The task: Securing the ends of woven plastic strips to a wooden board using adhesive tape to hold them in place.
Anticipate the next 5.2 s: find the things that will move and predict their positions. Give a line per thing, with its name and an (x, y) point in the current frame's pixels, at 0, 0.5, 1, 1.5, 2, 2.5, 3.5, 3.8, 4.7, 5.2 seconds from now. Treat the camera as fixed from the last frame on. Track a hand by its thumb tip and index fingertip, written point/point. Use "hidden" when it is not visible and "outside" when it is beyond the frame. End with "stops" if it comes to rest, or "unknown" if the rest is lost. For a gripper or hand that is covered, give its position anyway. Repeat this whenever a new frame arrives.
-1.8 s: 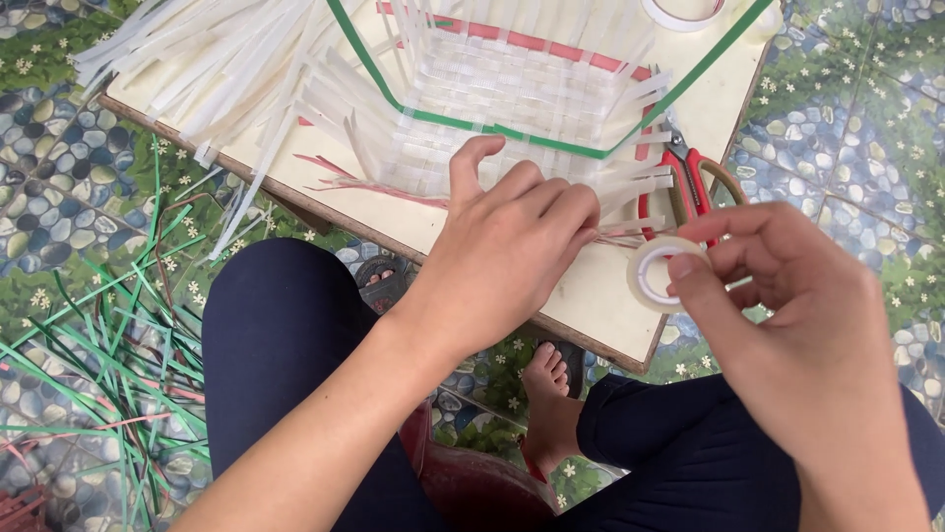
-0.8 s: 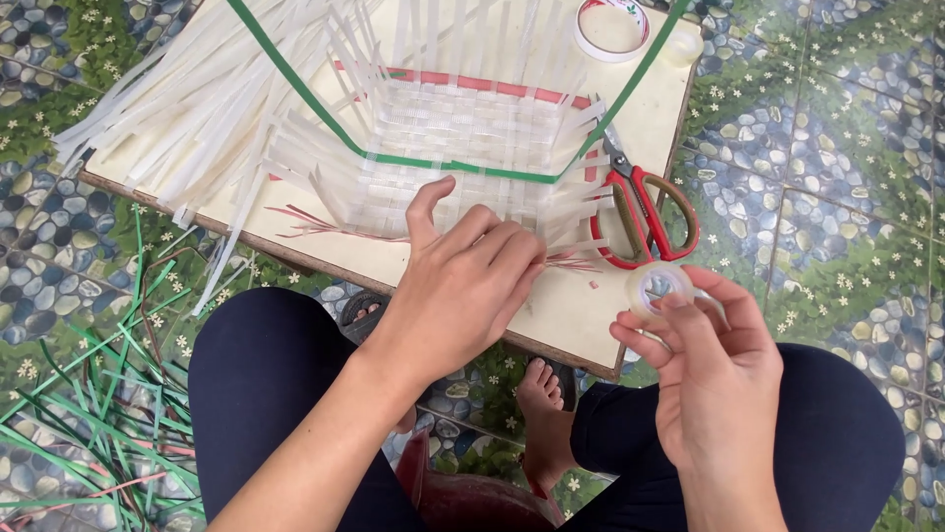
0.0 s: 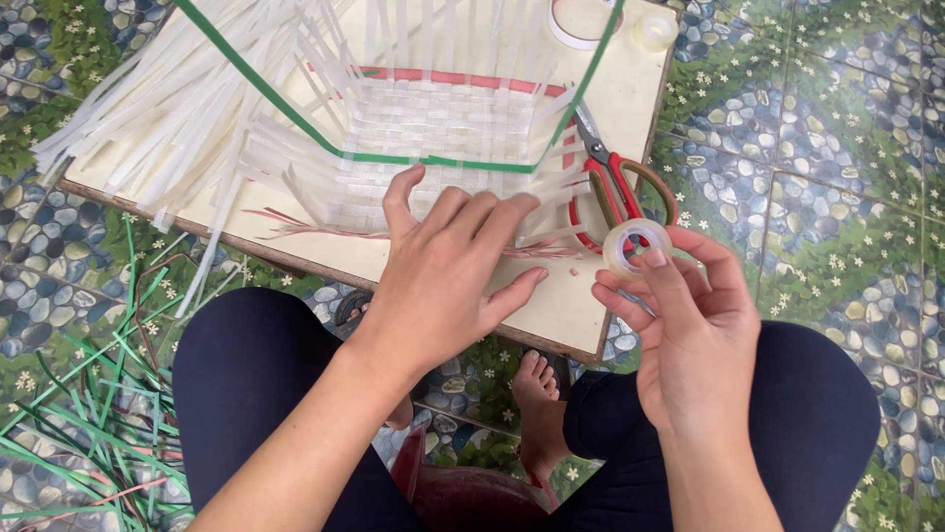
small clear tape roll: (636, 248) (641, 242) (589, 192) (526, 183) (518, 186) (516, 190) (524, 189) (521, 192) (518, 187) (520, 168)
left hand: (539, 271)/(531, 206) (549, 259)/(541, 266) (563, 281)/(543, 237) (524, 177)/(517, 154) (511, 170)/(510, 167) (508, 171)/(504, 173) (517, 177)/(514, 170) (509, 185)/(512, 166) (509, 181)/(513, 167) (507, 163)/(514, 155)
right hand: (649, 252)/(664, 239) (655, 243)/(664, 230) (597, 179)/(608, 172) (530, 169)/(528, 162) (540, 272)/(555, 245) (530, 256)/(527, 250) (585, 250)/(582, 244) (580, 237)/(578, 229) (624, 229)/(591, 230) (626, 229)/(586, 228)

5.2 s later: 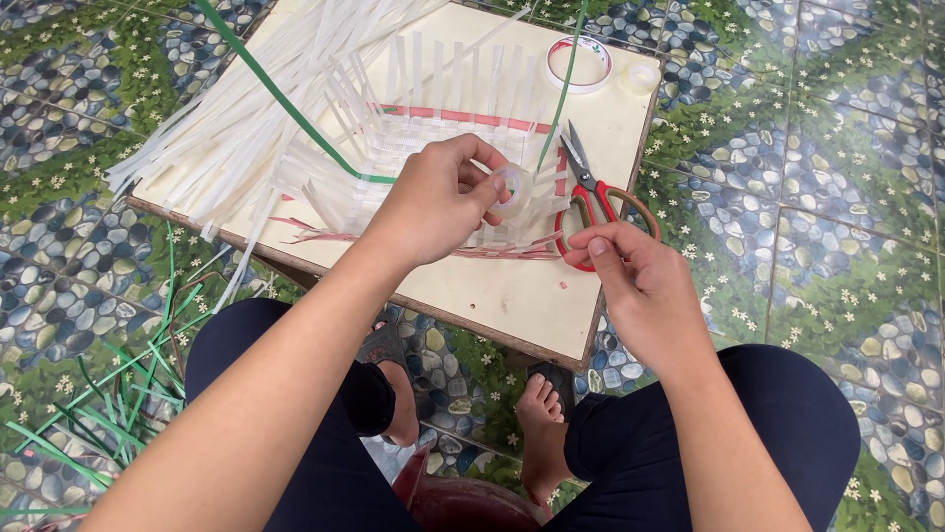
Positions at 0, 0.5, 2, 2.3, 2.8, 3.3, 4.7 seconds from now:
small clear tape roll: (509, 191) (508, 196) (518, 206) (514, 199) (513, 203) (513, 201) (479, 206)
left hand: (497, 186)/(505, 180) (495, 192)/(503, 185) (508, 201)/(507, 185) (504, 194)/(503, 180) (510, 193)/(501, 189) (508, 187)/(502, 184) (474, 185)/(491, 193)
right hand: (601, 244)/(568, 243) (601, 244)/(568, 246) (518, 272)/(527, 256) (516, 268)/(525, 259) (515, 270)/(521, 255) (516, 264)/(520, 256) (527, 257)/(528, 263)

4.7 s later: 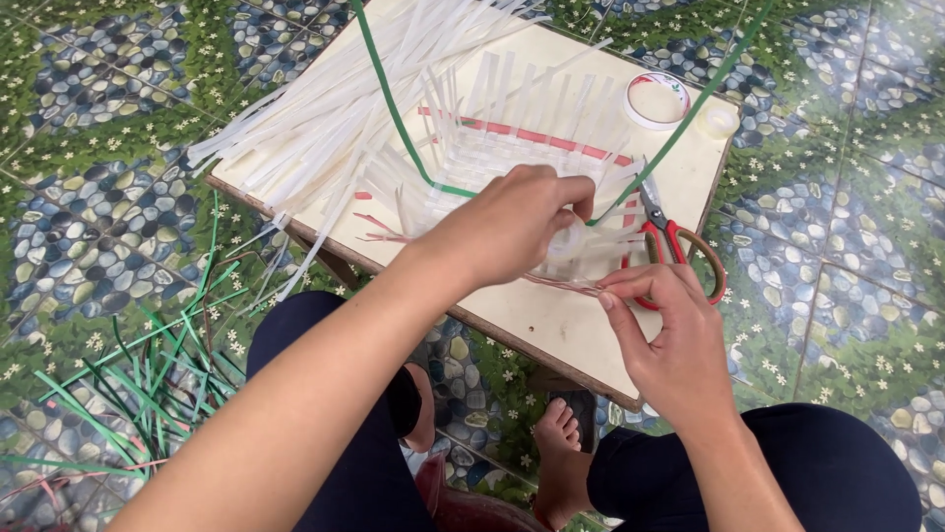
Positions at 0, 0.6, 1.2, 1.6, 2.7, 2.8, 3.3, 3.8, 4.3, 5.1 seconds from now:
small clear tape roll: (565, 236) (517, 214) (497, 220) (484, 217) (417, 179) (401, 184) (381, 196) (394, 162) (410, 146) (395, 193)
left hand: (565, 215)/(580, 226) (522, 195)/(550, 212) (485, 211)/(520, 224) (478, 205)/(520, 212) (421, 177)/(422, 160) (405, 183)/(406, 173) (367, 181)/(420, 179) (396, 147)/(383, 143) (401, 128)/(383, 131) (397, 173)/(403, 184)

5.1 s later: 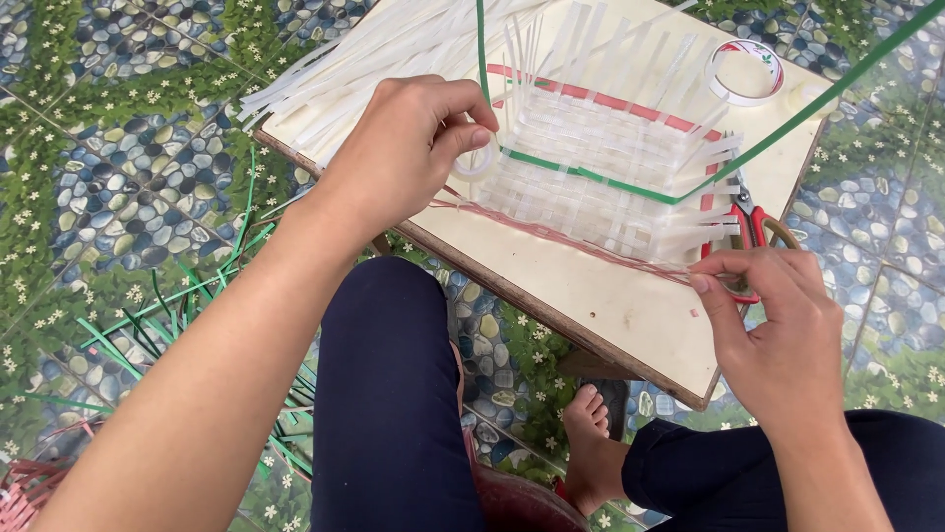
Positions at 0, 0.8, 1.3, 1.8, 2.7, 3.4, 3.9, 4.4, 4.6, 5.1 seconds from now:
small clear tape roll: (474, 155) (423, 179) (414, 188) (430, 212) (437, 216) (423, 206) (419, 222) stops
red-handled scissors: (750, 225) (750, 225) (750, 225) (750, 225) (759, 231) (904, 206) (556, 371) (505, 284) (499, 268) (502, 269)
left hand: (479, 133)/(485, 145) (428, 149)/(451, 166) (414, 159)/(434, 181) (434, 189)/(444, 191) (422, 203)/(427, 191) (408, 206)/(402, 185) (415, 238)/(399, 213) (416, 237)/(402, 218) stops
right hand: (704, 280)/(701, 277) (709, 282)/(704, 275) (713, 278)/(707, 277) (710, 280)/(705, 276) (789, 269)/(796, 275) (783, 303)/(781, 341) (566, 370)/(555, 390) (487, 307)/(540, 334) (476, 286)/(537, 329) (476, 294)/(535, 334)

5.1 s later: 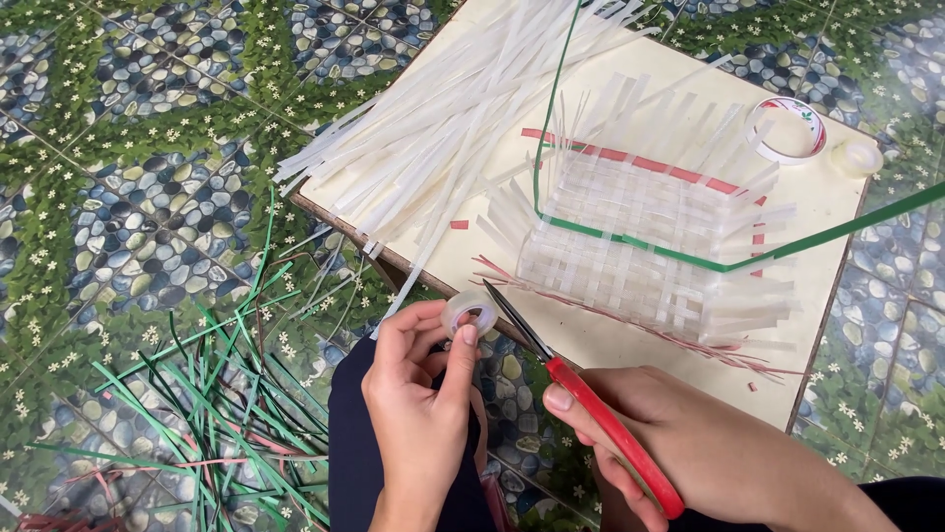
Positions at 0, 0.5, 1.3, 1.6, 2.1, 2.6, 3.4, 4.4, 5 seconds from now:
small clear tape roll: (471, 313) (431, 318) (440, 192) stops
red-handled scissors: (565, 375) (856, 483) (810, 279) (793, 284) stops
left hand: (470, 330)/(449, 312) (426, 340)/(393, 312) (435, 181)/(430, 162) (470, 252)/(475, 252) (502, 299)/(502, 294) (502, 302)/(504, 306) (489, 291)/(496, 300) (482, 291)/(488, 284) (479, 307)/(501, 310)
right hand: (535, 397)/(604, 448) (835, 504)/(837, 508) (800, 310)/(819, 294) (866, 299)/(876, 284) (585, 347)/(590, 294) (527, 292)/(535, 281) (527, 293)/(529, 297) stops

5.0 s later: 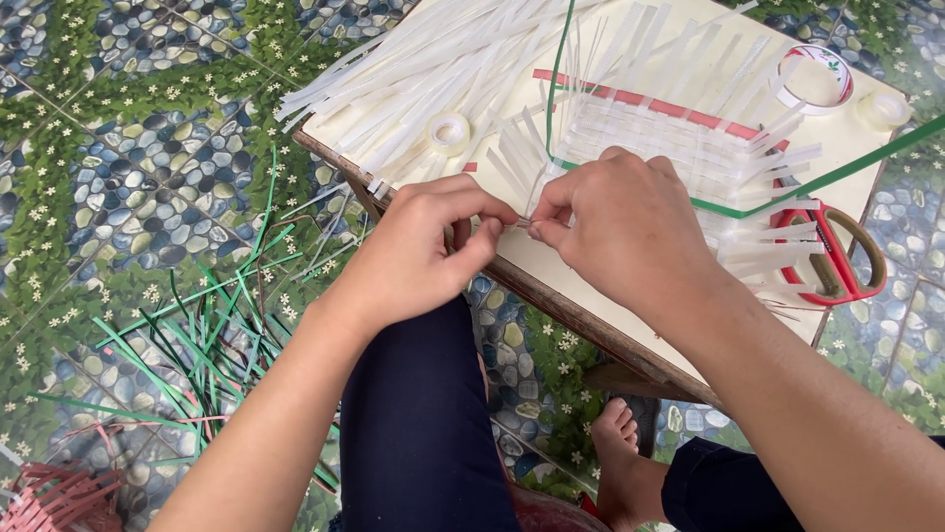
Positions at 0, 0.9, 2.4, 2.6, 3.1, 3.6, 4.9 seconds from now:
left hand: (490, 230)/(513, 236) (523, 221)/(520, 222) (532, 230)/(539, 200) (545, 238)/(555, 207) (564, 237)/(556, 228) (596, 246)/(577, 243) (652, 275)/(661, 259)
right hand: (534, 224)/(541, 235) (539, 233)/(544, 229) (669, 277)/(657, 203) (810, 297)/(808, 204) (667, 288)/(672, 224) (615, 248)/(624, 254) (669, 288)/(683, 272)

